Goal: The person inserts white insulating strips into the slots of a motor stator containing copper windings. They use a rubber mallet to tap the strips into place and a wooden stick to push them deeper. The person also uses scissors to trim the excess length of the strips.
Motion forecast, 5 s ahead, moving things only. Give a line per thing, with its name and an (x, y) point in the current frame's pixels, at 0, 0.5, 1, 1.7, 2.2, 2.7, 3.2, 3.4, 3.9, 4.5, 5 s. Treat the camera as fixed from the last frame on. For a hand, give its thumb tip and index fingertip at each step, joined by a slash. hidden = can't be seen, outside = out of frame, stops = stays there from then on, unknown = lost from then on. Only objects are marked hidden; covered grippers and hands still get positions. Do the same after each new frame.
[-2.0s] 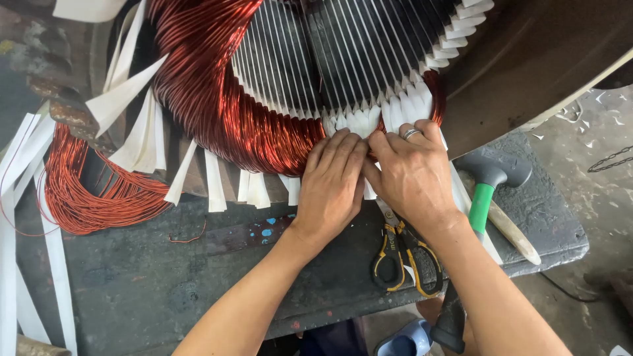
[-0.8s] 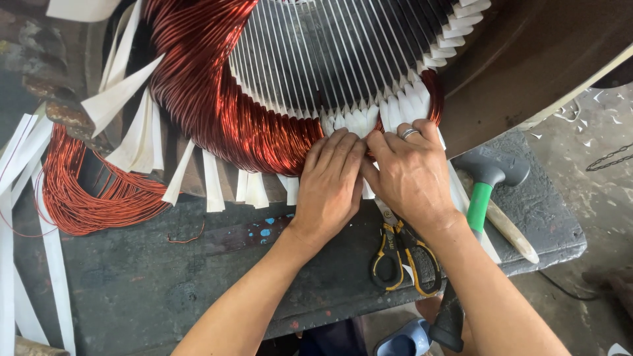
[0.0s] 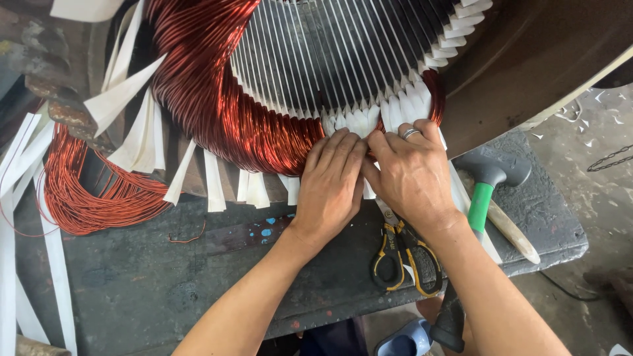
left hand: (359, 170)/(366, 141) (358, 170)/(366, 142) (362, 168)/(367, 137) (362, 163)/(365, 151) (358, 158)/(361, 148) (354, 158)/(361, 145) (359, 158)/(363, 143) (357, 159)/(360, 148) (359, 157)/(362, 140) (362, 160)/(365, 145) (362, 185)/(374, 171)
right hand: (361, 150)/(380, 152) (359, 152)/(380, 151) (368, 146)/(381, 144) (371, 157)/(375, 159) (366, 157)/(373, 158) (370, 150)/(370, 153) (370, 146)/(373, 153) (366, 151)/(369, 159) (373, 145)/(372, 148) (372, 152)/(376, 158) (373, 163)/(381, 159)

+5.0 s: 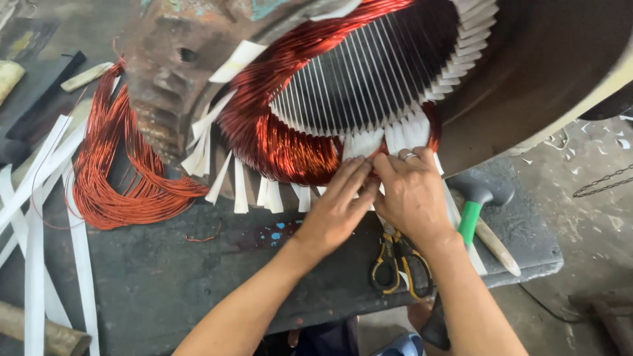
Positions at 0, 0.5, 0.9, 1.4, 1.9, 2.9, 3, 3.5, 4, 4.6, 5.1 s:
narrow white insulating strip: hidden (342, 230) (329, 245) stops
left hand: (366, 198)/(378, 185) (340, 248)/(337, 241) (392, 190)/(383, 157) (401, 179)/(384, 162) (402, 174)/(379, 164) (396, 169)/(371, 170) (394, 168)/(373, 170) (401, 169)/(381, 165) (411, 164)/(375, 165) (394, 171)/(383, 160) (403, 168)/(378, 158)
right hand: (376, 178)/(384, 175) (391, 184)/(387, 177) (423, 164)/(429, 144) (395, 173)/(413, 154) (399, 170)/(422, 162) (397, 171)/(417, 152) (395, 168)/(417, 150) (411, 158)/(422, 152) (421, 137)/(426, 153) (408, 155)/(422, 151) (439, 152)/(445, 146)

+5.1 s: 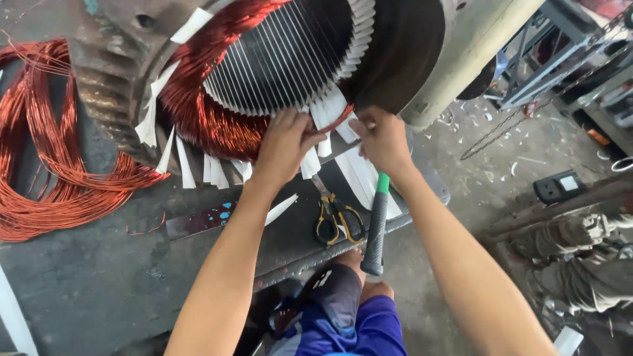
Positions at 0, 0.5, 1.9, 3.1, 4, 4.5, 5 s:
rubber mallet with green and grey handle: (382, 190) (389, 190) (368, 150) (357, 188) (431, 171) (473, 186) (580, 220)
left hand: (328, 137)/(308, 131) (365, 143)/(334, 106) (334, 132)/(330, 109) (350, 170)/(350, 164) (353, 172)/(348, 126) (351, 165)/(343, 125) (327, 175)/(297, 132)
right hand: (354, 122)/(358, 118) (376, 196)/(397, 176) (364, 158)/(361, 131) (349, 178)/(342, 189) (359, 175)/(354, 182) (502, 238)/(434, 190) (587, 103)/(574, 117)

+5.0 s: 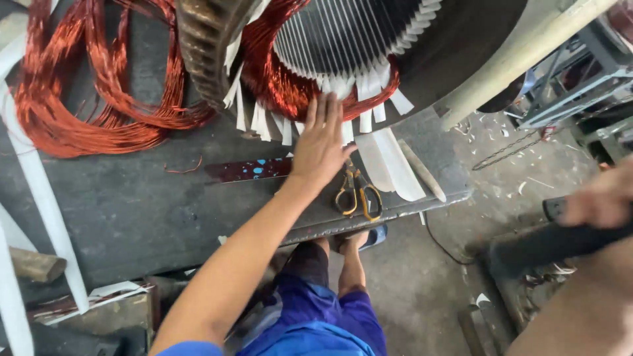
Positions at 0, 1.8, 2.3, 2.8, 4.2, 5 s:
rubber mallet with green and grey handle: (603, 227) (406, 133) (408, 147) (445, 156) (564, 194) (399, 162)
left hand: (363, 147)/(342, 100) (359, 150)/(363, 105) (357, 149)/(361, 104) (354, 153)/(355, 105) (398, 146)/(402, 93) (391, 138)/(396, 101)
right hand: outside/(619, 124) (407, 138)/(404, 109) (408, 136)/(405, 105) (456, 158)/(462, 122) (551, 185)/(540, 185) (406, 146)/(398, 121)

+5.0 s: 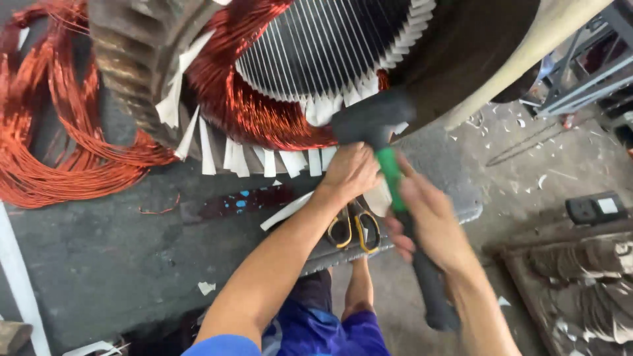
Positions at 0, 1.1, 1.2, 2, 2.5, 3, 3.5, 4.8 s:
rubber mallet with green and grey handle: (397, 193) (446, 199) (530, 195) (375, 176) (516, 191) (417, 191) (404, 170) (441, 185)
wide white insulating paper strip: (381, 196) (381, 196) (381, 196) (381, 196) (381, 196) (381, 196) (381, 196) (400, 183)
left hand: (390, 155)/(394, 116) (390, 164)/(390, 113) (394, 171)/(396, 117) (389, 164)/(388, 119) (332, 170)/(323, 126) (342, 176)/(324, 126) (360, 187)/(338, 145) (355, 161)/(347, 121)
right hand: (404, 177)/(395, 145) (457, 186)/(477, 141) (553, 200)/(545, 165) (380, 196)/(373, 150) (459, 200)/(449, 181) (408, 190)/(432, 157) (405, 188)/(396, 165) (377, 209)/(380, 191)

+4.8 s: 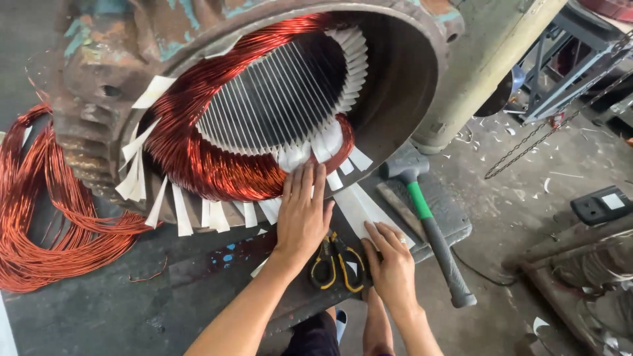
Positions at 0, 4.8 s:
wide white insulating paper strip: (376, 215) (454, 318)
wide white insulating paper strip: (356, 215) (354, 171)
left hand: (336, 199)/(321, 164) (343, 149)/(328, 139)
right hand: (366, 242)/(366, 224) outside/(514, 348)

